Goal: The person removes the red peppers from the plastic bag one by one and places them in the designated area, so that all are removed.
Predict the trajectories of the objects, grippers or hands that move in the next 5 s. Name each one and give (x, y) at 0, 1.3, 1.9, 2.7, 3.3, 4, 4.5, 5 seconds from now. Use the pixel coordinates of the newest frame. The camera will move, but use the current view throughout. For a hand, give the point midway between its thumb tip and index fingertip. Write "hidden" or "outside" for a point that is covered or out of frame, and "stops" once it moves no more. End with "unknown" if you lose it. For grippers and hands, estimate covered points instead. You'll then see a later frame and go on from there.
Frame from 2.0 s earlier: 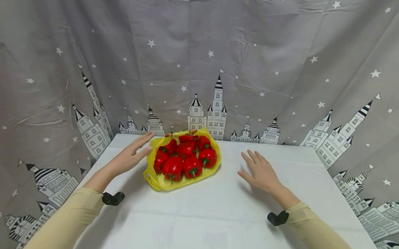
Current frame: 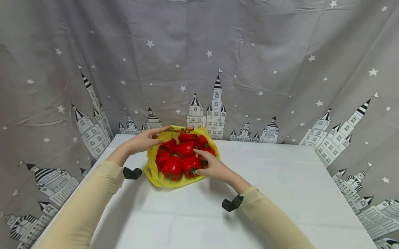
red bell pepper: (191, 167) (189, 171) (189, 172) (198, 168) (224, 156) (243, 155) (248, 154) (250, 155)
left hand: (159, 135) (159, 137) (158, 137) (156, 136) (156, 135) (153, 139) (153, 139) (151, 145)
right hand: (187, 160) (181, 167) (182, 168) (189, 164) (216, 153) (235, 151) (240, 151) (241, 151)

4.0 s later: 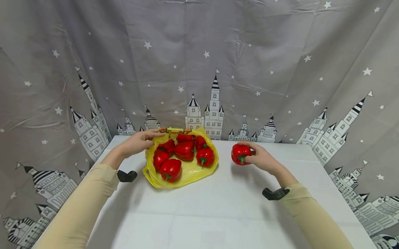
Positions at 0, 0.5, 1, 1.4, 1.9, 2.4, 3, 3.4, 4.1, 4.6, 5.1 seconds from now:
red bell pepper: (241, 154) (247, 154) (248, 154) (250, 155) (248, 153) (245, 152) (240, 152) (237, 152) stops
right hand: (233, 151) (238, 151) (240, 151) (242, 151) (240, 149) (238, 148) (232, 148) (230, 147) (241, 142) (232, 137) (203, 149)

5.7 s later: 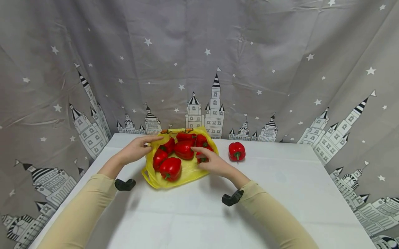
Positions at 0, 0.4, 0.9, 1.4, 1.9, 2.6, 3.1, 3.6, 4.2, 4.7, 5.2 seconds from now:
red bell pepper: (170, 169) (170, 169) (170, 169) (170, 169) (170, 169) (169, 168) (170, 168) (175, 167) (192, 162) (217, 154) (238, 151)
right hand: (187, 157) (188, 158) (183, 160) (172, 161) (165, 165) (162, 166) (161, 167) (167, 165) (183, 160) (209, 151) (229, 148)

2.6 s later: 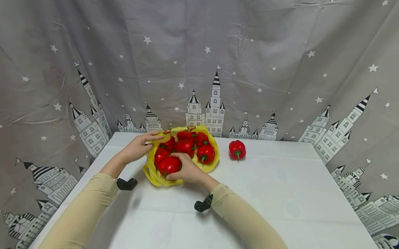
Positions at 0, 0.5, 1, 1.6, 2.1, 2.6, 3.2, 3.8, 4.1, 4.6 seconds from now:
red bell pepper: (170, 167) (170, 167) (175, 166) (192, 161) (216, 152) (238, 150) (245, 149) (258, 150) stops
right hand: (162, 165) (161, 166) (167, 164) (183, 158) (209, 150) (229, 147) (238, 146) (251, 146) stops

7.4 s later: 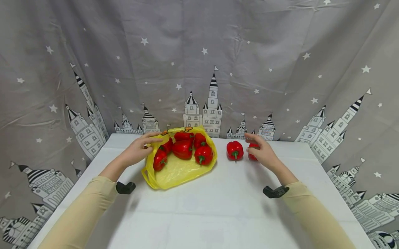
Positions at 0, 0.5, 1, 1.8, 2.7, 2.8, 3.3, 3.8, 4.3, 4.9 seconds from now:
red bell pepper: (203, 155) (203, 155) (203, 155) (203, 155) (199, 157) (199, 158) (194, 161) stops
right hand: (238, 141) (217, 149) (204, 151) (195, 149) (193, 153) (192, 154) (187, 158) stops

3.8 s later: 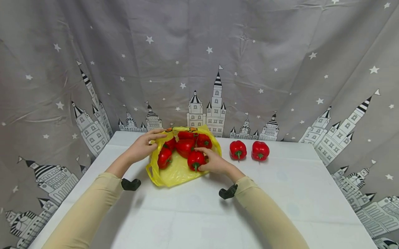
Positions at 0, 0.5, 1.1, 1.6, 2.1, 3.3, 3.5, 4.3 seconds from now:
red bell pepper: (197, 161) (197, 161) (197, 161) (197, 161) (200, 160) (243, 147) (255, 146) (283, 149)
right hand: (189, 158) (189, 158) (189, 158) (189, 158) (192, 156) (236, 144) (247, 142) (275, 144)

